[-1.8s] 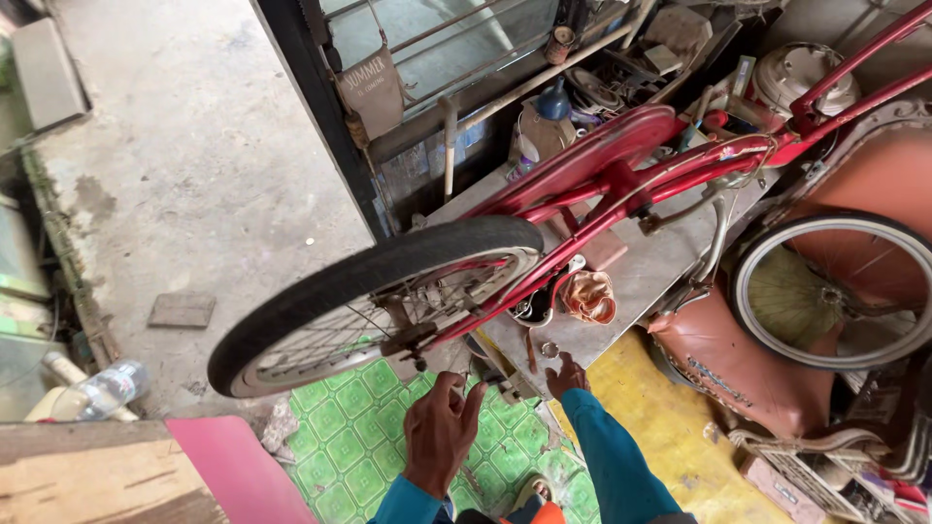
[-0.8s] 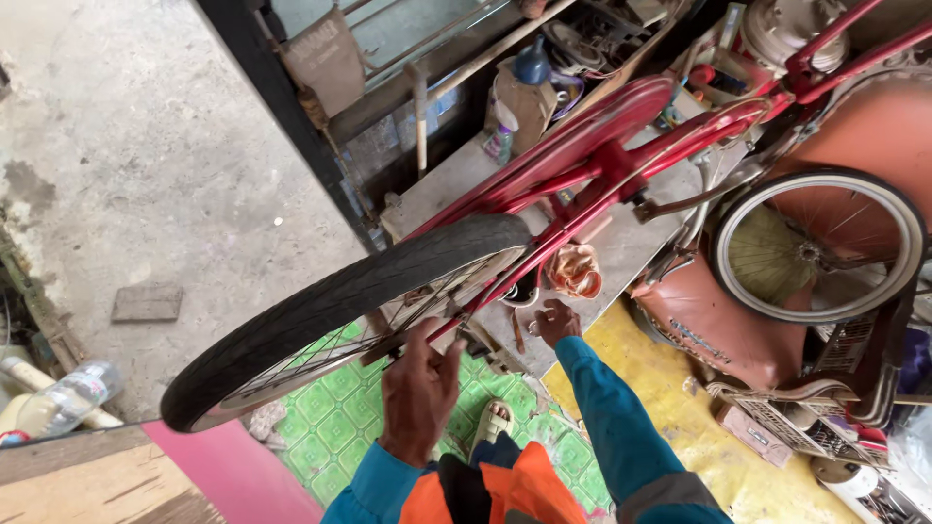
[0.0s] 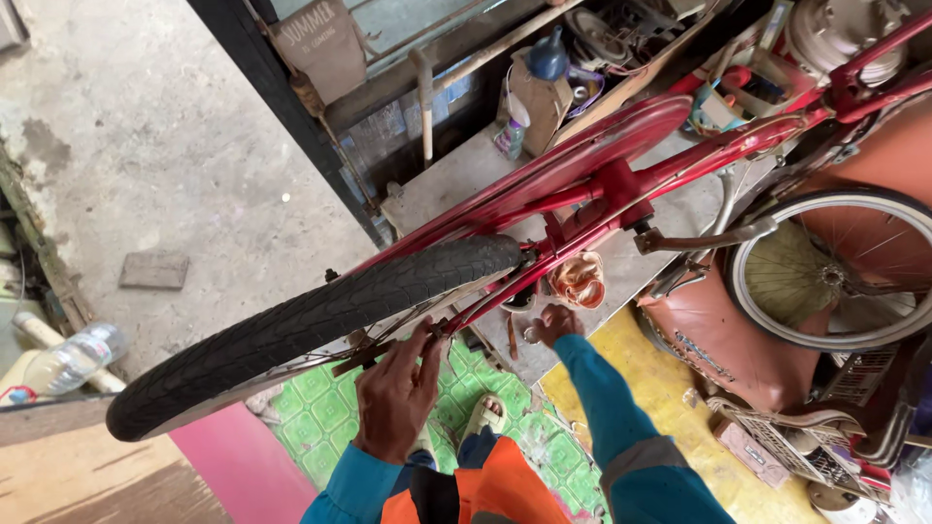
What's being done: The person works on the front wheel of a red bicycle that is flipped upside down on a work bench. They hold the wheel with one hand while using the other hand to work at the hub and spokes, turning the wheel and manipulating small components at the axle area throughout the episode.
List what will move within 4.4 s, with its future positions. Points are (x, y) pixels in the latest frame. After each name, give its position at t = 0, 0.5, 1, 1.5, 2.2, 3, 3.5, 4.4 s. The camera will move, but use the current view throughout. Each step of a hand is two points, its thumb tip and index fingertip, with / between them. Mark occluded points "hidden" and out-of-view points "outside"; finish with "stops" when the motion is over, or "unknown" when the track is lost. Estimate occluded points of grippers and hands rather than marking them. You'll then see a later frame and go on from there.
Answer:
bicycle wheel with black tire and white rim: (313, 329) (313, 329) (313, 329) (313, 329) (370, 301) (345, 323) (313, 343) (281, 364)
small thin brown brush: (511, 336) (512, 343) (514, 351) (393, 405) (349, 381) (335, 408) (339, 408) (327, 373)
left hand: (438, 348)/(427, 320) (432, 360)/(408, 332) (323, 402)/(299, 384) (332, 455)/(331, 447) (297, 378)/(286, 354) (247, 398)/(236, 377) (226, 410)/(206, 392) (125, 439)/(223, 371)
right hand: (521, 309)/(532, 306) (493, 309)/(502, 306) (504, 343)/(503, 338) (390, 416)/(391, 406) (347, 406)/(346, 399) (323, 427)/(326, 413) (326, 423)/(327, 413) (315, 410)/(314, 392)

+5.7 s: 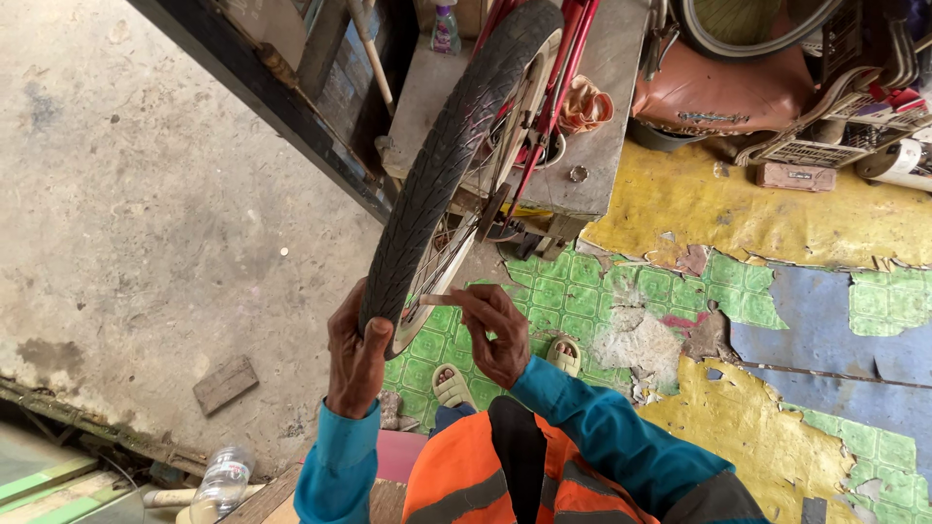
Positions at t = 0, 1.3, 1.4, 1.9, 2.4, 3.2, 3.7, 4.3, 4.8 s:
bicycle wheel with black tire and white rim: (459, 175) (466, 162) (468, 162) (469, 159) stops
small thin brown brush: (440, 300) (444, 276) (448, 260) (426, 307) (449, 272) (451, 252) (464, 240) (453, 252) (440, 267)
left hand: (383, 322)/(400, 286) (413, 251)/(407, 275) (414, 251)/(408, 273) (419, 242)/(411, 269) (422, 236)/(410, 266) (424, 236)/(413, 262) (429, 233)/(415, 260) stops
right hand: (470, 309)/(455, 293) (464, 306)/(430, 270) (466, 306)/(437, 265) (458, 321)/(424, 290) (468, 299)/(438, 268) (472, 272)/(451, 238) (479, 265)/(456, 231) (465, 271)/(447, 241) (457, 284)/(433, 258)

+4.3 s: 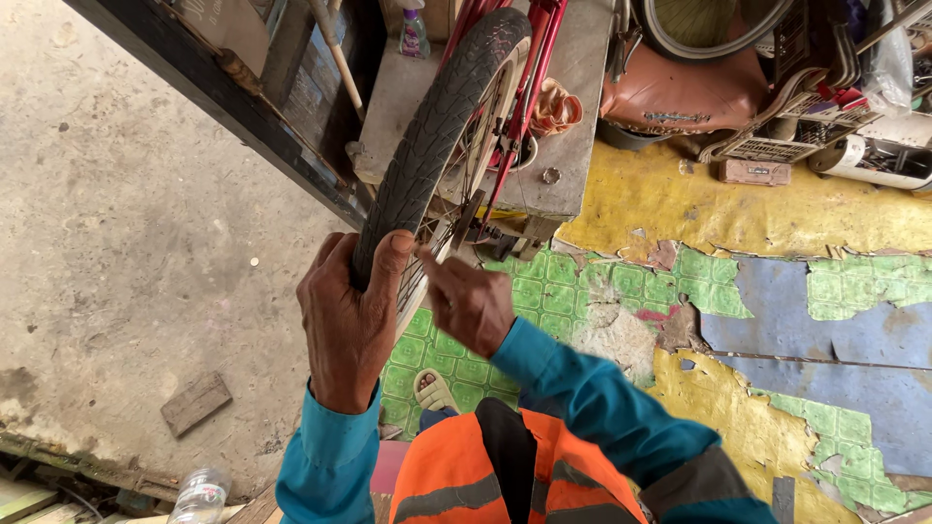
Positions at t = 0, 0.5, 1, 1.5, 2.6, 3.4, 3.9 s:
bicycle wheel with black tire and white rim: (441, 160) (442, 160) (442, 166) (433, 178) (439, 170) stops
small thin brown brush: (427, 258) (413, 273) (434, 267) (455, 279) (459, 241) (445, 240) (447, 240)
left hand: (402, 238)/(390, 263) (400, 236)/(389, 262) (399, 239)/(388, 264) (397, 289)/(362, 255) (419, 274)/(376, 265) (419, 276)/(388, 264) (421, 276)/(389, 265)
right hand: (439, 277)/(420, 247) (431, 290)/(406, 265) (443, 288)/(423, 264) (461, 289)/(452, 276) (457, 256)/(456, 239) (448, 253)/(443, 235) (447, 250)/(446, 237)

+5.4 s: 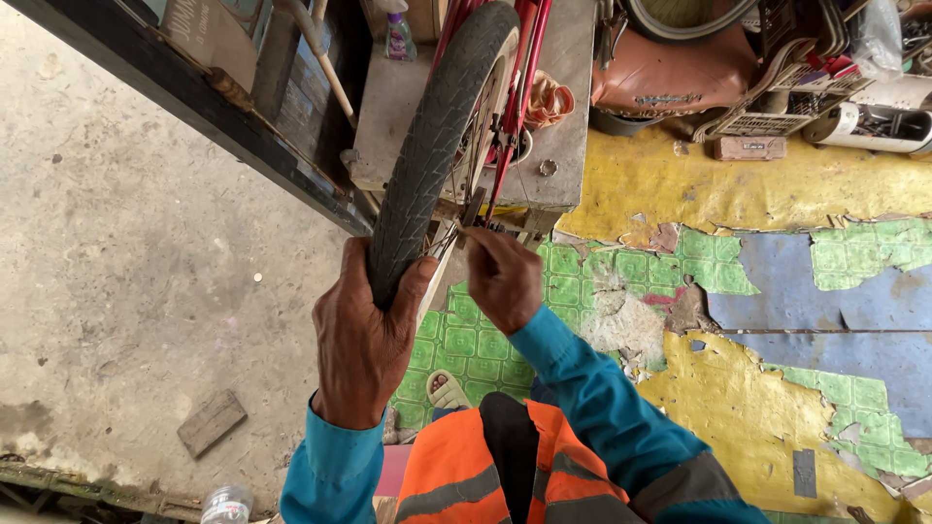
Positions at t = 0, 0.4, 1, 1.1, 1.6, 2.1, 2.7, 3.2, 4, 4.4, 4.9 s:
small thin brown brush: (465, 233) (450, 240) (451, 237) (452, 237) (449, 237) (448, 238) (450, 237) (448, 237) (428, 307) (431, 299) (433, 290)
left hand: (430, 263)/(395, 263) (431, 257)/(395, 254) (432, 253)/(396, 253) (434, 253)/(396, 254) (432, 250)/(396, 253) (433, 249)/(396, 251) (433, 247)/(394, 251) (432, 250)/(395, 251) (440, 230)/(399, 233) (450, 213)/(395, 192) (433, 252)/(388, 252)
right hand: (471, 245)/(464, 234) (449, 249)/(449, 236) (451, 247)/(449, 235) (452, 245)/(450, 234) (451, 244)/(449, 231) (449, 245)/(449, 233) (448, 243)/(448, 233) (450, 245)/(450, 233) (438, 318)/(421, 304) (434, 309)/(426, 302) (426, 330)/(410, 322)

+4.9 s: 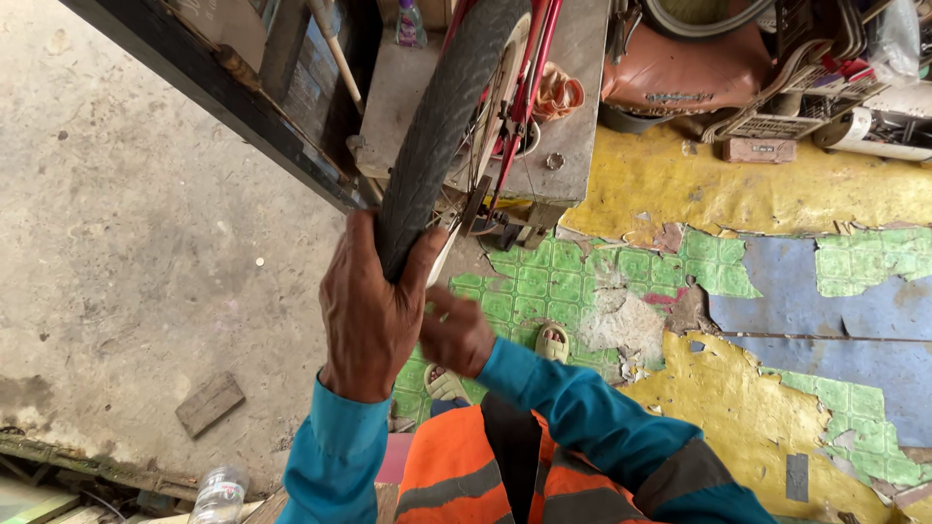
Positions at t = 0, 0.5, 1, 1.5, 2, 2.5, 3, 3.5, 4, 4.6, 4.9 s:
bicycle wheel with black tire and white rim: (451, 146) (456, 136) (458, 141) (458, 140) (458, 144) (460, 143) (462, 141) (442, 175) stops
small thin brown brush: (435, 277) (437, 268) (438, 260) (441, 259) (443, 258) (446, 257) (430, 287) (451, 282) (426, 298) (425, 294) (419, 301)
left hand: (437, 236)/(392, 235) (444, 228)/(394, 229) (447, 225)/(397, 223) (446, 226)/(398, 224) (448, 227)/(397, 229) (448, 227)/(400, 209) (452, 220)/(399, 217) (334, 257)/(361, 255) (383, 279)/(393, 275) (392, 277)/(398, 281) (393, 283)/(400, 287)
right hand: (427, 317)/(411, 308) (431, 307)/(420, 296) (444, 295)/(430, 278) (431, 315)/(418, 304) (442, 292)/(420, 280) (460, 275)/(443, 265) (435, 304)/(419, 293) (453, 291)/(446, 279) (426, 296)/(434, 290) (421, 291)/(437, 287) (418, 301)/(432, 296)

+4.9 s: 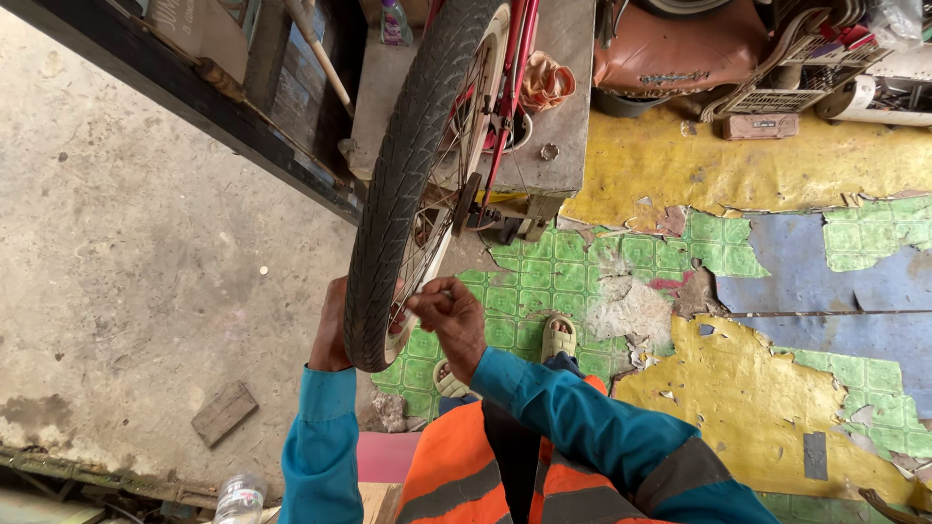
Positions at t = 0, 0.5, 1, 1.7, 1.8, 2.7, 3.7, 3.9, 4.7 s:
small thin brown brush: (415, 301) (410, 303) (410, 304) (421, 307) (423, 304) (405, 291) (408, 301) (406, 326) (413, 338)
left hand: (387, 285)/(395, 288) (388, 292)/(394, 288) (387, 282)/(393, 281) (393, 283)/(394, 281) (395, 286)/(394, 279) (378, 275)/(387, 275) (340, 273)/(369, 276) (302, 301)/(357, 287) (296, 301)/(350, 291)
right hand: (413, 301)/(428, 296) (405, 300)/(421, 295) (406, 296)/(421, 293) (406, 310)/(424, 296) (406, 307)/(421, 291) (400, 289)/(408, 303) (399, 259)/(397, 258) (390, 285)/(394, 293) (376, 315)/(382, 309)

